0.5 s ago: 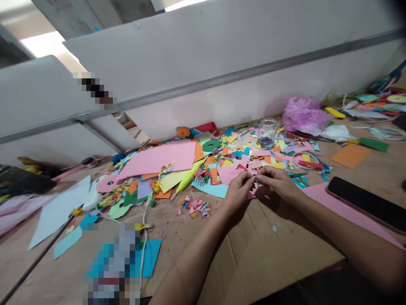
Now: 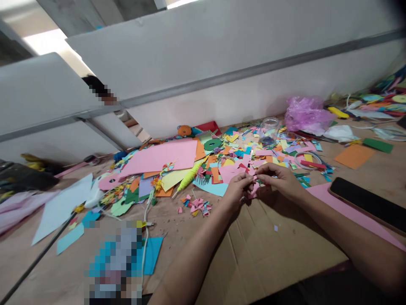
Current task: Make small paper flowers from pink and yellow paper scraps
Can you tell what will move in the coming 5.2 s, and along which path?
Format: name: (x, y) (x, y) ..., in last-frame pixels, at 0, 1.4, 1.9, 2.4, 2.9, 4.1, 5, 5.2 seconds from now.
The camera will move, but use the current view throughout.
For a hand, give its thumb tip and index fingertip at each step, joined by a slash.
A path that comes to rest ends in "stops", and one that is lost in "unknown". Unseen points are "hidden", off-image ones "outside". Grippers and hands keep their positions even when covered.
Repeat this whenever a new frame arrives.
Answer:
small pink paper piece: (254, 177) (255, 176) (249, 171) (251, 174) (246, 172) (246, 173) (251, 174) (252, 174)
small metal snips: hidden hidden hidden hidden hidden (268, 165) (262, 173) (263, 176)
left hand: (256, 177)/(252, 182) (257, 176)/(255, 179) (251, 170)/(247, 173) (253, 172)/(249, 174) (248, 172)/(245, 174) (248, 173)/(246, 174) (254, 174)/(252, 176) (252, 174)/(252, 175)
right hand: (258, 176)/(257, 177) (258, 175)/(259, 178) (261, 171)/(256, 170) (258, 181)/(255, 179) (258, 183)/(257, 182) (268, 174)/(266, 169) (257, 172)/(255, 173) (262, 172)/(255, 172)

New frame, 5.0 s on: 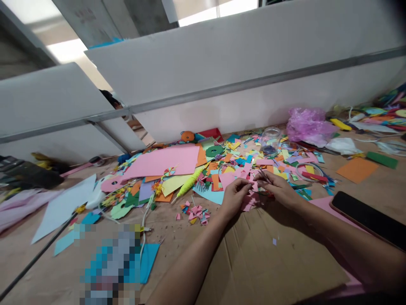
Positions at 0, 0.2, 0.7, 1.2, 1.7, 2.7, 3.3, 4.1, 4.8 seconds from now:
small metal snips: (262, 183) (263, 187) (263, 190) (263, 189) (263, 189) (262, 192) (262, 192) (262, 193) (263, 189)
right hand: (257, 182)/(256, 183) (262, 183)/(255, 182) (264, 187)/(263, 188) (266, 186)/(265, 188) (266, 186)/(265, 187) (264, 187)/(263, 191) (265, 187)/(261, 188) (264, 187)/(260, 187) (265, 184)/(260, 184)

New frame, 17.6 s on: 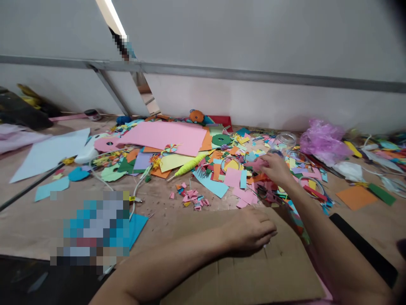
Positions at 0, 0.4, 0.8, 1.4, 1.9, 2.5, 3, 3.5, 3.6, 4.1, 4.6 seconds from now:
yellow paper square: hidden hidden hidden hidden (222, 164) (249, 163) (253, 169) (246, 171) (247, 172) (252, 169) (246, 167)
left hand: (275, 236)/(270, 234) (273, 235)/(269, 234) (273, 233)/(267, 234) (273, 235)/(271, 232) (272, 235)/(271, 233) (268, 213)/(270, 217) (256, 173)/(247, 172) (249, 175)/(242, 175) (249, 176)/(244, 175) (245, 169)/(243, 170) (245, 171)/(241, 175)
right hand: (262, 166)/(255, 162) (234, 168)/(233, 160) (238, 163)/(236, 157) (230, 148)/(229, 150) (226, 164)/(228, 163) (253, 154)/(257, 155) (263, 167)/(266, 168) (263, 176)/(260, 167) (260, 180)/(254, 173) (256, 179)/(255, 175) (254, 180)/(250, 176)

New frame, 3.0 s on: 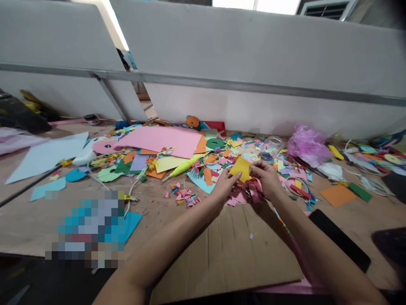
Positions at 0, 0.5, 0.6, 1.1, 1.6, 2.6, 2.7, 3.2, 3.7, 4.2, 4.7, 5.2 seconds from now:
yellow paper square: (241, 169) (236, 170) (236, 171) (240, 168) (236, 167) (239, 171) (239, 171) (240, 173) (242, 173) (241, 174) (243, 172) (246, 182)
left hand: (244, 172)/(237, 171) (237, 174)/(233, 174) (237, 175)/(234, 174) (233, 168)/(233, 170) (234, 170)/(232, 174) (240, 177)/(237, 176) (240, 177)/(238, 177) (242, 180)/(240, 179) (242, 179)/(240, 177) (238, 174)/(234, 180) (238, 173)/(236, 178) (242, 181)/(238, 186)
right hand: (250, 166)/(253, 167) (250, 175)/(248, 167) (247, 178)/(242, 172) (244, 177)/(243, 174) (243, 179)/(239, 174) (242, 177)/(244, 179) (243, 177)/(245, 179) (242, 177)/(246, 171) (241, 177)/(246, 177) (238, 181)/(239, 181) (238, 180)/(239, 180) (243, 178)/(243, 173)

